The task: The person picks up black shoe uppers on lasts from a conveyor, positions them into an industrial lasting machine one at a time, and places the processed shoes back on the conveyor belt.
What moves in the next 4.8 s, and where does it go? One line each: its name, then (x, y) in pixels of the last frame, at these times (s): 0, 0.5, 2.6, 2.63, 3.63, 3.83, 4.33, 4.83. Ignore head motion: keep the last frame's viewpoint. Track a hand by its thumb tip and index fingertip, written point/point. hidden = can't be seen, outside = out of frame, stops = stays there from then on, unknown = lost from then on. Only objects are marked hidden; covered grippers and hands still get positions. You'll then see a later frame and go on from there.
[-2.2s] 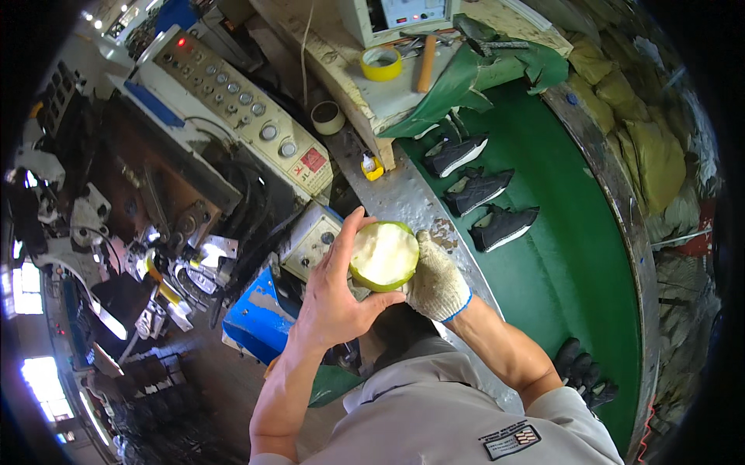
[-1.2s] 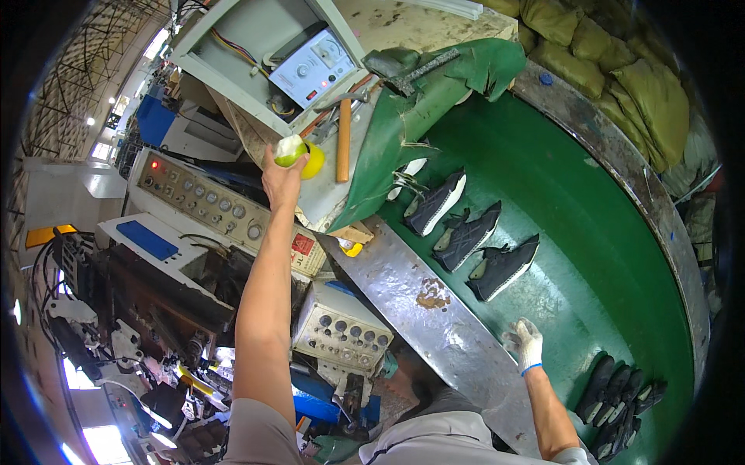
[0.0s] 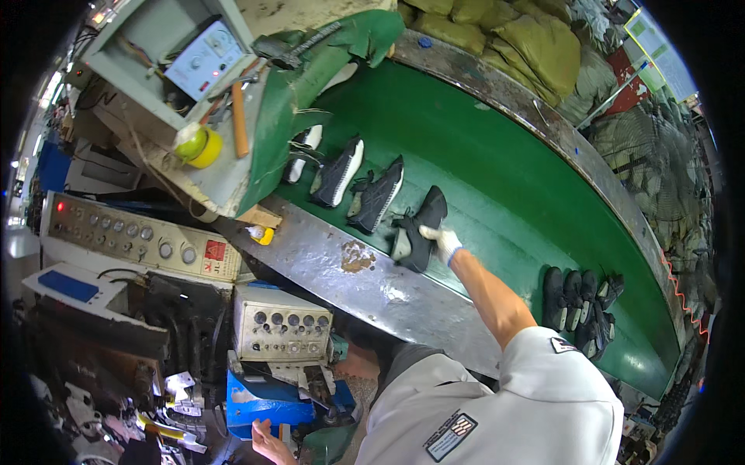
black shoe upper on last: (420, 229) (298, 377) (206, 429) (206, 428) (217, 422) (217, 421) (220, 421) (220, 434)
left hand: (254, 425)/(261, 421) (256, 420)/(258, 410) (205, 435)/(211, 424) (204, 435)/(211, 424) (221, 424)/(224, 412) (217, 424)/(218, 411) (227, 451)/(227, 437) (220, 429)/(219, 435)
right hand: (421, 229)/(419, 226) (302, 349)/(293, 353) (197, 413)/(202, 415) (197, 413)/(202, 414) (200, 408)/(212, 417) (205, 407)/(213, 412) (240, 375)/(247, 370) (402, 236)/(413, 239)

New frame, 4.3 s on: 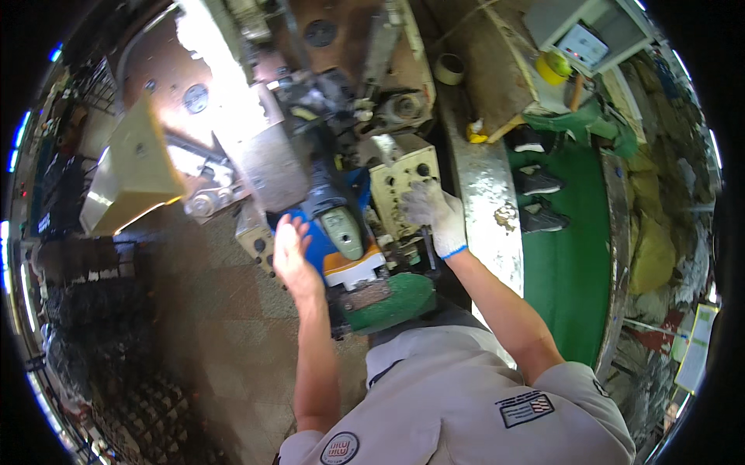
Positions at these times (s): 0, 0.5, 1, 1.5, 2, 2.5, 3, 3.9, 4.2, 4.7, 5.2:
black shoe upper on last: (326, 192) (310, 203) (312, 198) (295, 170) (353, 256) hidden hidden hidden hidden (346, 285) (338, 284)
black shoe upper on last: (542, 219) (542, 219) (539, 223) (549, 239) (448, 234) (339, 207) (309, 183) (317, 192) (315, 187) (323, 200) (323, 200)
left hand: (288, 225)/(290, 215) (325, 197)/(297, 203) (322, 200)/(304, 201) (324, 198)/(297, 194) (327, 254)/(308, 233) (295, 188)/(295, 183) (277, 184)/(286, 178) (288, 193)/(320, 189) (290, 190)/(320, 182) (365, 289)/(337, 273) (348, 301)/(319, 291)
right hand: (434, 185)/(416, 188) (531, 243)/(527, 252) (539, 219)/(533, 229) (558, 243)/(542, 231) (462, 214)/(437, 217) (368, 183)/(353, 176) (331, 166)/(323, 163) (338, 165)/(330, 175) (341, 162)/(334, 175) (499, 218)/(486, 212) (483, 215)/(470, 206)

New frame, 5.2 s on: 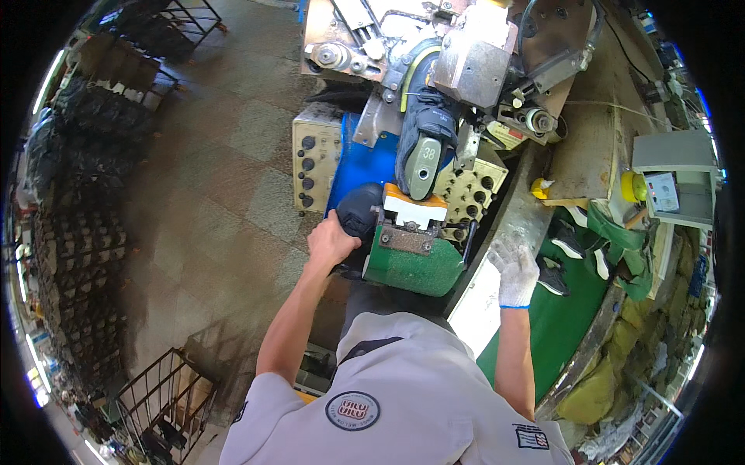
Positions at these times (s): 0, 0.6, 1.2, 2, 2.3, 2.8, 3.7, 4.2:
black shoe upper on last: (355, 223) (508, 249) (512, 344) (511, 361) stops
black shoe upper on last: (425, 142) (425, 142) (430, 160) (545, 302) (532, 318) (516, 337) stops
black shoe upper on last: (551, 277) (551, 277) (551, 277) (551, 277) (551, 277) (551, 277) (504, 246) (441, 170)
left hand: (355, 244)/(334, 218) (417, 171)/(385, 139) (437, 167)/(430, 159) (526, 293)/(525, 321) (465, 238)/(463, 229) (411, 235)/(407, 227) (495, 191)/(492, 187) (408, 115)/(406, 114)
right hand: (523, 247)/(514, 234) (535, 241)/(510, 215) (526, 352)/(514, 341) (583, 313)/(578, 289) (559, 312)/(547, 308) (534, 299)/(530, 307) (527, 251)/(513, 236) (481, 165)/(468, 154)

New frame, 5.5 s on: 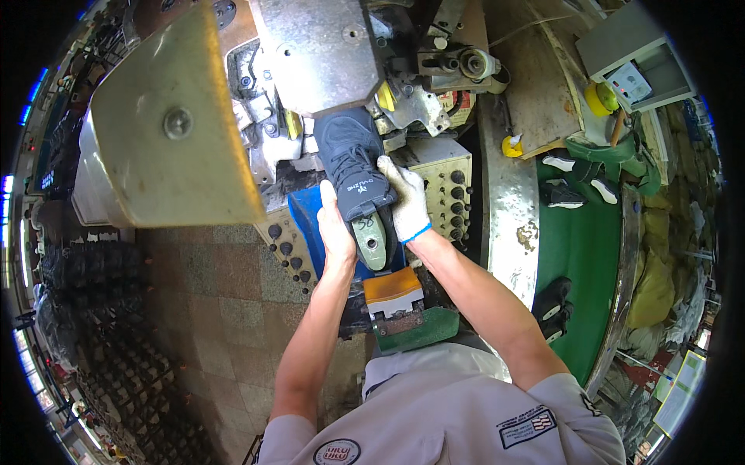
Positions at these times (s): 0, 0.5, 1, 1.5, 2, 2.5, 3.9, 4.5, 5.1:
black shoe upper on last: (356, 186) (361, 188) (355, 201) (308, 202) (345, 212) (362, 227) (354, 312) stops
black shoe upper on last: (562, 195) (562, 195) (562, 195) (562, 195) (560, 213) (509, 245) (351, 177) stops
left hand: (324, 188)/(353, 182) (320, 187)/(350, 188) (343, 222)/(316, 200) (317, 211)/(295, 203) (351, 207)/(328, 194) (353, 266)/(323, 224) (313, 178)/(347, 176) (319, 187)/(357, 184) (315, 179)/(349, 176)
right hand: (383, 165)/(371, 163) (392, 164)/(378, 165) (521, 248)/(510, 247) (553, 210)/(546, 221) (563, 214)/(560, 210) (525, 235)/(500, 229) (378, 164)/(367, 162) stops

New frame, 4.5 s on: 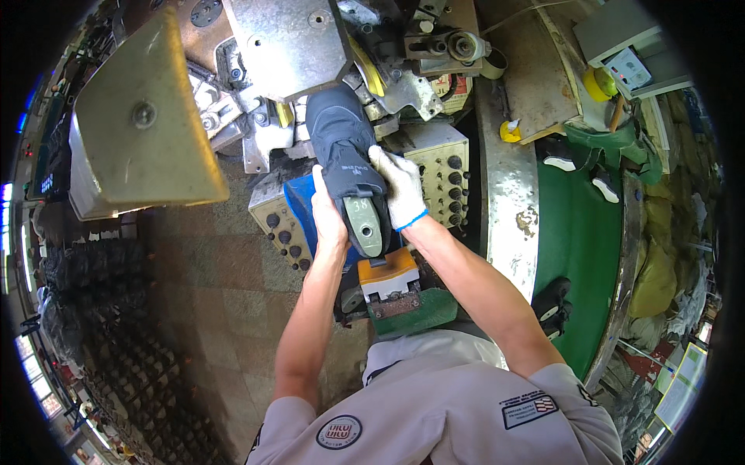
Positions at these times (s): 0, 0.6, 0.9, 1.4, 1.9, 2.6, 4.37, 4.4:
black shoe upper on last: (352, 301) (352, 301) (352, 301) (352, 301) (351, 289) (303, 310) (561, 296) (561, 296)
black shoe upper on last: (349, 169) (345, 165) (348, 164) (354, 166) (356, 174) (356, 174) (493, 265) (495, 262)
left hand: (313, 174)/(351, 170) (308, 167)/(342, 162) (311, 164)/(346, 161) (315, 168)/(351, 164) (373, 290)/(352, 263) (300, 356)/(311, 313) (468, 285)/(528, 293) (473, 284)/(523, 292)
right hand: (376, 149)/(364, 157) (373, 150)/(362, 153) (375, 147)/(364, 155) (375, 148)/(369, 158) (505, 203)/(481, 186) (499, 249)/(462, 223) (588, 238)/(549, 203) (587, 239)/(553, 208)

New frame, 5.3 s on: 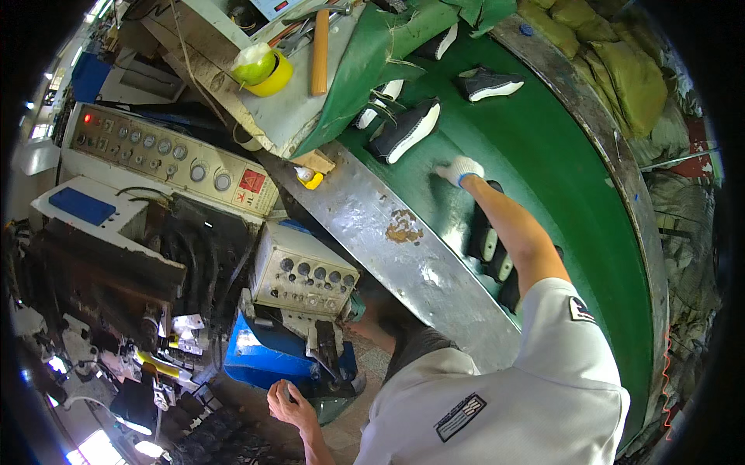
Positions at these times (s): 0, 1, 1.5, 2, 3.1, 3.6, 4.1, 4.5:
black shoe upper on last: (405, 130) (299, 345) (229, 388) (201, 376) (211, 366) (211, 365) (215, 372) (235, 384)
left hand: (289, 386)/(284, 385) (253, 351)/(259, 336) (214, 374)/(214, 369) (205, 374)/(210, 359) (224, 361)/(222, 348) (222, 360)/(224, 348) (218, 384)/(210, 381) (216, 375)/(224, 387)
right hand: (442, 172)/(454, 169) (322, 308)/(308, 318) (232, 364)/(230, 352) (200, 349)/(203, 346) (209, 347)/(216, 351) (208, 349)/(223, 353) (350, 269)/(348, 272) (485, 170)/(483, 176)

